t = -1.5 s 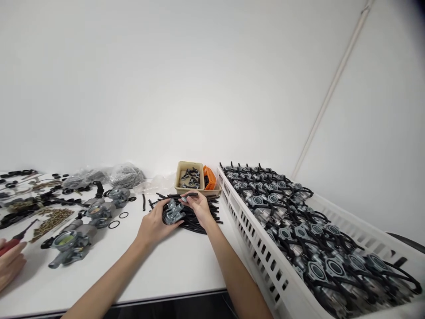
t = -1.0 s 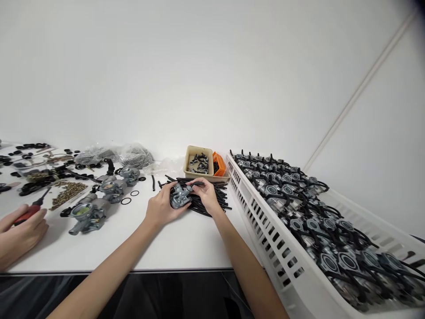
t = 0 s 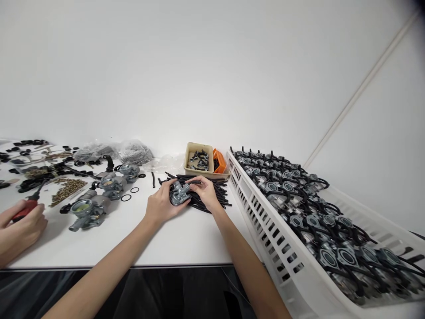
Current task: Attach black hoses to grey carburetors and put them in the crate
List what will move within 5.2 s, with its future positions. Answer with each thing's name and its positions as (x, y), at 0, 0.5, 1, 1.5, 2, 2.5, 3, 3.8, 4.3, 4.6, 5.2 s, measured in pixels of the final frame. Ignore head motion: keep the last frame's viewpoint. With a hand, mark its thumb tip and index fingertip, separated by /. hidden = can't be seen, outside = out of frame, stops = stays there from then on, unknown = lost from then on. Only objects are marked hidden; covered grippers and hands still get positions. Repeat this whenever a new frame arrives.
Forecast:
right hand: (189, 185)/(189, 182) (189, 184)/(192, 182) (188, 184)/(194, 182) (187, 185)/(188, 183) (185, 185)/(188, 182) (193, 180)/(186, 184) (189, 188)/(191, 185) (187, 188)/(185, 184) (190, 188)/(193, 185) (185, 193)/(184, 182) (191, 187)/(190, 186)

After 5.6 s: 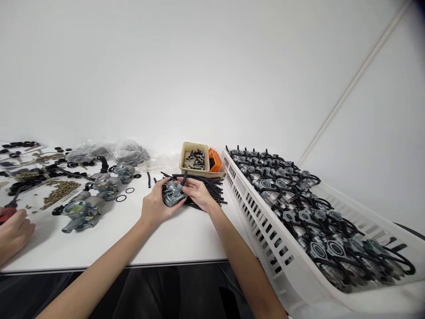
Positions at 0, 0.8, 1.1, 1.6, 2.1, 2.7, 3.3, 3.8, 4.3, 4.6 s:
grey carburetor: (173, 193) (173, 194) (173, 192) (173, 193) (176, 193) (176, 193) (175, 193) (174, 192) (161, 187) (154, 184)
short black rubber hose: (185, 179) (188, 182) (187, 180) (186, 180) (189, 180) (188, 179) (186, 179) (185, 179) (158, 169) (144, 164)
right hand: (183, 189)/(179, 179) (178, 192)/(178, 184) (182, 187)/(176, 182) (180, 184)/(178, 182) (185, 181)/(183, 181) (185, 182)/(184, 181) (185, 183)/(182, 183) (185, 181)/(183, 182) (197, 183)/(194, 179) (198, 184)/(194, 179)

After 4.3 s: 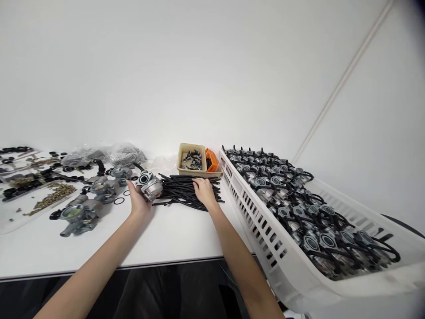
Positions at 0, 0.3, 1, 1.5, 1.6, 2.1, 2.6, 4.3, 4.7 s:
grey carburetor: (159, 188) (152, 186) (151, 185) (150, 184) (150, 185) (154, 185) stops
short black rubber hose: (156, 171) (141, 166) (144, 164) (139, 164) (138, 164) (147, 164) (152, 164) (147, 166) (148, 165)
long black hose: hidden hidden (199, 182) (206, 172) (215, 169) (209, 173) (202, 190) (194, 206) (184, 186)
right hand: (195, 183)/(191, 180) (196, 184)/(191, 179) (196, 185)/(192, 184) (204, 173)/(201, 170) (209, 169)/(207, 168) (196, 172)/(196, 174) (168, 191)/(169, 190) (160, 199)/(167, 198) (171, 190)/(170, 186)

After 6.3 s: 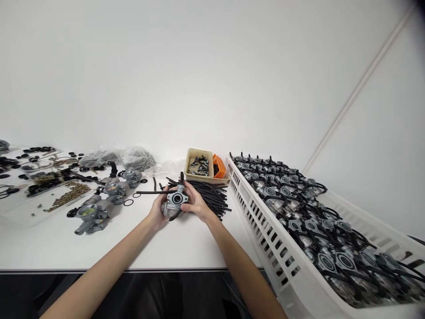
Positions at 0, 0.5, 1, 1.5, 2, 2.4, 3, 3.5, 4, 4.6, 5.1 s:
grey carburetor: (175, 203) (176, 193) (170, 191) (171, 190) (171, 191) (172, 190) (172, 191) (175, 193) (178, 195) (180, 201) (181, 209)
short black rubber hose: (182, 177) (176, 170) (176, 170) (176, 170) (177, 170) (176, 169) (178, 171) (174, 171) (183, 176) (186, 178) (190, 186)
long black hose: (158, 192) (166, 201) (179, 200) (180, 201) (179, 202) (178, 202) (180, 202) (175, 198) (172, 201) (179, 210) (175, 220)
left hand: (171, 187)/(179, 188) (171, 186)/(169, 180) (171, 188)/(156, 177) (172, 187)/(159, 178) (172, 187)/(159, 178) (171, 187)/(158, 178) (172, 188)/(159, 178) (166, 185)/(164, 180) (173, 188)/(169, 181) (174, 189)/(177, 182) (180, 195)/(186, 187)
right hand: (180, 208)/(181, 179) (184, 195)/(187, 175) (173, 202)/(176, 197) (185, 195)/(179, 194) (185, 196)/(182, 195) (185, 197)/(180, 196) (185, 196)/(183, 197) (178, 197)/(187, 179) (174, 201)/(181, 179) (189, 186)/(183, 180) (192, 188)/(185, 192)

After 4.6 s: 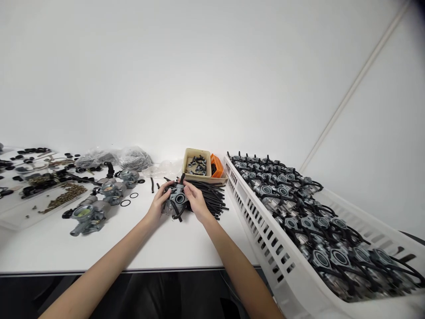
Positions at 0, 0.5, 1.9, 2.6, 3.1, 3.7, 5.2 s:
grey carburetor: (177, 200) (178, 209) hidden outside (303, 196) (302, 196) hidden
short black rubber hose: (183, 178) (187, 186) hidden outside hidden hidden hidden
long black hose: (176, 210) (172, 219) hidden outside hidden hidden hidden
left hand: (171, 189)/(174, 182) (177, 195)/(183, 187) (166, 187)/(160, 175) (171, 193)/(166, 184) stops
right hand: (185, 185)/(180, 179) (189, 187)/(182, 191) unknown

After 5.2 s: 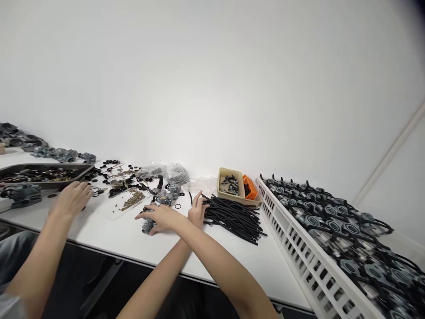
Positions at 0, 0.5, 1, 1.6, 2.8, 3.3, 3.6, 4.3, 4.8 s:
grey carburetor: (151, 222) (148, 237) (214, 208) (221, 220) (220, 218) (218, 214) (218, 214) (214, 212) (215, 212)
short black rubber hose: hidden hidden hidden hidden (247, 191) (231, 210) (231, 210) (226, 206) (226, 206)
right hand: (149, 233)/(136, 219) (143, 247)/(143, 220) (216, 209)/(217, 191) (225, 222)/(220, 195) (251, 186)/(249, 185) (232, 207)/(232, 206) (231, 209)/(231, 207) (224, 212)/(224, 203) (223, 211)/(223, 202)

